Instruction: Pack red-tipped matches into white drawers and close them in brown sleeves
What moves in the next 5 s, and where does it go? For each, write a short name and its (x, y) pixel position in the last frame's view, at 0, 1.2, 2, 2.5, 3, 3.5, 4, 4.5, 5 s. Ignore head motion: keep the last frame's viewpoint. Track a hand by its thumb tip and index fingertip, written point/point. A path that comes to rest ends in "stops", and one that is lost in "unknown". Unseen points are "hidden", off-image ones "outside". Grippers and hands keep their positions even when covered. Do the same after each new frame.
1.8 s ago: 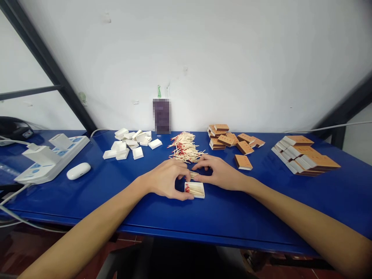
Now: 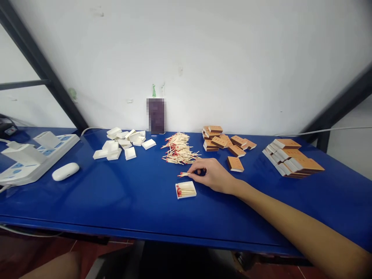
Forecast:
small bunch of red-tipped matches: (185, 174) (185, 188) hidden hidden hidden hidden hidden hidden hidden
right hand: (189, 175)/(187, 177) (189, 191)/(185, 190) (192, 170)/(192, 173) (187, 175)/(190, 173) (189, 173)/(190, 176) (192, 171)/(191, 175) (192, 173)/(193, 176) (194, 173)/(196, 175) (192, 179)/(196, 182)

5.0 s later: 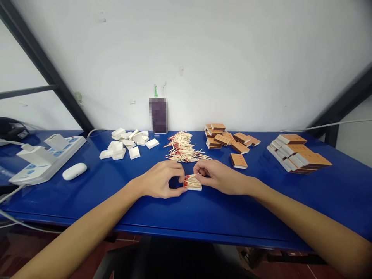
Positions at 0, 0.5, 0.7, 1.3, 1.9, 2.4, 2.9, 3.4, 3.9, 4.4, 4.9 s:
red-tipped match: hidden hidden hidden hidden hidden hidden hidden hidden (176, 161) (180, 169) (190, 173)
left hand: (186, 190)/(181, 185) (186, 190)/(185, 179) (186, 190)/(185, 181) (186, 189)/(187, 180) (185, 187)/(187, 177) (184, 185)/(184, 175) (170, 161)/(172, 159) (170, 162)/(172, 162) (170, 163)/(171, 161) (176, 169)/(175, 170) (187, 173)/(186, 173)
right hand: (196, 176)/(200, 179) (197, 181)/(196, 180) (197, 181)/(196, 181) (194, 180)/(193, 183) (193, 174)/(192, 177) (201, 165)/(198, 165) (200, 164)/(197, 165) (198, 163)/(198, 165) (201, 165)/(201, 168) (200, 168)/(200, 170) (196, 167)/(197, 169)

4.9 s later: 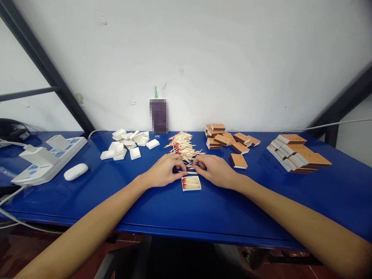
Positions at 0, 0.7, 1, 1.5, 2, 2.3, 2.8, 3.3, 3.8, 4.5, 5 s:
left hand: (187, 173)/(186, 173) (180, 173)/(181, 173) (182, 172)/(179, 173) (185, 171)/(182, 172) (181, 169)/(183, 170) (182, 171)/(183, 170) (181, 168)/(182, 169) (172, 162)/(175, 162) (170, 162)/(173, 161) (181, 165)/(180, 168) (169, 161)/(171, 161)

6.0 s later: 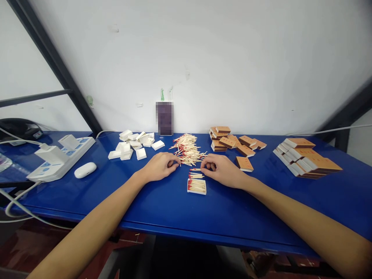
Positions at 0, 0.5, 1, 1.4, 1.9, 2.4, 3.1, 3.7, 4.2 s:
left hand: (177, 165)/(180, 166) (179, 165)/(179, 163) (179, 164)/(178, 165) (179, 163)/(178, 166) (181, 158)/(180, 163) (191, 166)/(189, 169) (177, 170)/(178, 170) (180, 166)/(181, 166) (185, 171)/(187, 170)
right hand: (202, 169)/(203, 172) (202, 169)/(204, 172) (203, 169)/(203, 172) (203, 169)/(203, 172) (200, 170)/(200, 173) (199, 171)/(199, 175) (199, 170)/(191, 171) (200, 169)/(196, 171) (208, 171)/(199, 172)

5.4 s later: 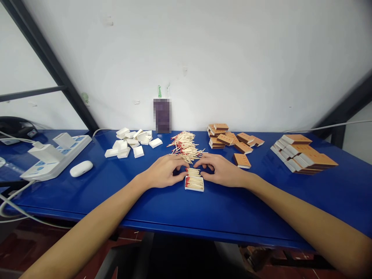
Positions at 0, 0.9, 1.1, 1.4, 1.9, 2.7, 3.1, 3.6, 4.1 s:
bunch of red-tipped matches: (194, 172) (193, 172) (193, 171) (193, 171) (193, 169) (194, 169) (193, 183) hidden hidden
left hand: (186, 173)/(189, 170) (190, 174)/(190, 170) (190, 172)/(189, 171) (189, 173)/(187, 172) (189, 171)/(187, 173) (191, 171)/(189, 171) (185, 165)/(186, 169) (187, 171)/(189, 173) (189, 174)/(187, 175)
right hand: (201, 172)/(195, 170) (196, 173)/(194, 171) (196, 171)/(195, 172) (196, 171)/(197, 173) (197, 171)/(200, 174) (198, 170)/(201, 174) (201, 182)/(202, 186) (200, 174)/(198, 177) (199, 180)/(201, 183)

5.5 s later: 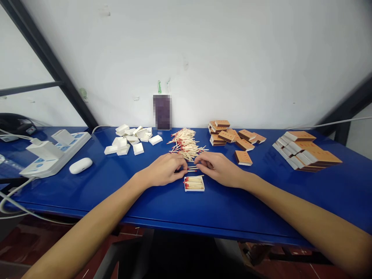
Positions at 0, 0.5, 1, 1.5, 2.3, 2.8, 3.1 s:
red-tipped match: (191, 167) (187, 160) (190, 163) (190, 170) (188, 169) (197, 176) (195, 177)
left hand: (185, 171)/(184, 173) (184, 162)/(183, 165) (185, 163)/(186, 165) (188, 166)/(189, 167) (189, 172)/(185, 165) (193, 175)/(195, 172) (196, 180)/(200, 177)
right hand: (198, 166)/(197, 169) (198, 167)/(199, 170) (201, 167)/(202, 171) (201, 167)/(200, 170) (201, 168)/(202, 172) stops

